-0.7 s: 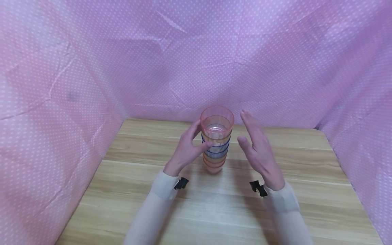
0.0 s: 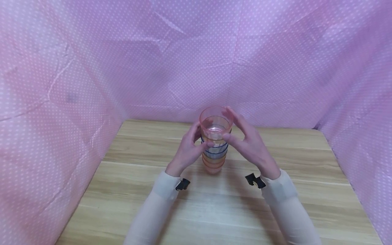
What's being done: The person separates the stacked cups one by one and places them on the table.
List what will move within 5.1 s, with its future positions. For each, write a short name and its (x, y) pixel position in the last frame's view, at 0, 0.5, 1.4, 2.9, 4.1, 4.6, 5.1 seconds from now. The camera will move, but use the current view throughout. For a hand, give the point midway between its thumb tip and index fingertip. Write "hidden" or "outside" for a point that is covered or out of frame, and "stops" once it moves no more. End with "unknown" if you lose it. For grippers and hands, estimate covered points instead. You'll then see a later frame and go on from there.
clear pink plastic cup: (216, 122) (216, 123) (216, 123) (226, 113) (254, 125) (253, 137) (249, 143)
right hand: (223, 120) (220, 125) (218, 124) (232, 114) (261, 130) (258, 140) (251, 144)

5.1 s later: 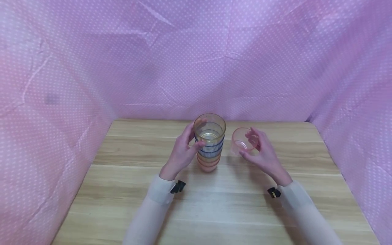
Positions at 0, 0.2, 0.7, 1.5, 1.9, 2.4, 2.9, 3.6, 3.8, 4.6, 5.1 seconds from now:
right hand: (245, 141) (245, 144) (247, 143) (247, 145) (246, 145) (251, 139) (252, 137) (229, 130) (222, 129) (216, 130) (214, 127)

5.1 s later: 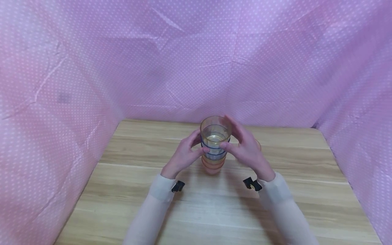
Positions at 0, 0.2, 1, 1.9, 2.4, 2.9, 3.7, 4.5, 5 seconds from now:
clear yellow plastic cup: (216, 131) (215, 131) (216, 131) (216, 131) (216, 131) (216, 131) (218, 126) (225, 123) (235, 122)
right hand: (220, 130) (218, 130) (215, 133) (216, 134) (216, 133) (216, 132) (219, 128) (228, 122) (238, 123)

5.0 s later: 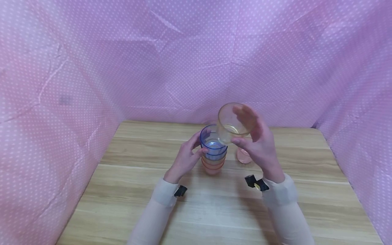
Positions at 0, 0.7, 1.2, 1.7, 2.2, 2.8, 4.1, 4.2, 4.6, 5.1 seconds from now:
clear yellow plastic cup: (233, 123) (252, 126) (264, 127) (273, 130) (279, 133) (281, 138) (278, 146) (278, 147) (276, 149) (273, 151)
right hand: (237, 124) (255, 126) (267, 127) (276, 130) (283, 133) (287, 137) (280, 146) (279, 146) (278, 148) (275, 150)

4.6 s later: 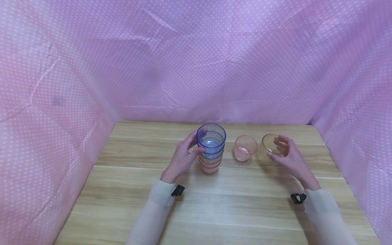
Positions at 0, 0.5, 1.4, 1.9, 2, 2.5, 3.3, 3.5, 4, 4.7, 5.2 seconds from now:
right hand: (274, 145) (271, 148) (271, 148) (273, 145) (274, 143) (273, 137) (238, 140) (230, 142) (219, 139) (215, 139) (216, 139)

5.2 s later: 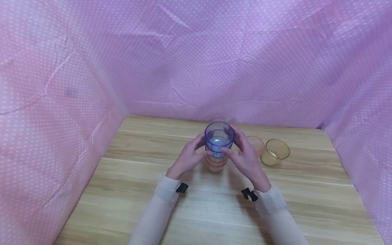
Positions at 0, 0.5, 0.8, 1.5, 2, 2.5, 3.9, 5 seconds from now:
clear blue plastic cup: (219, 136) (219, 136) (219, 136) (219, 135) (219, 135) (219, 135) (221, 134) (231, 129)
right hand: (224, 138) (222, 136) (221, 138) (220, 138) (220, 137) (220, 138) (222, 136) (232, 131)

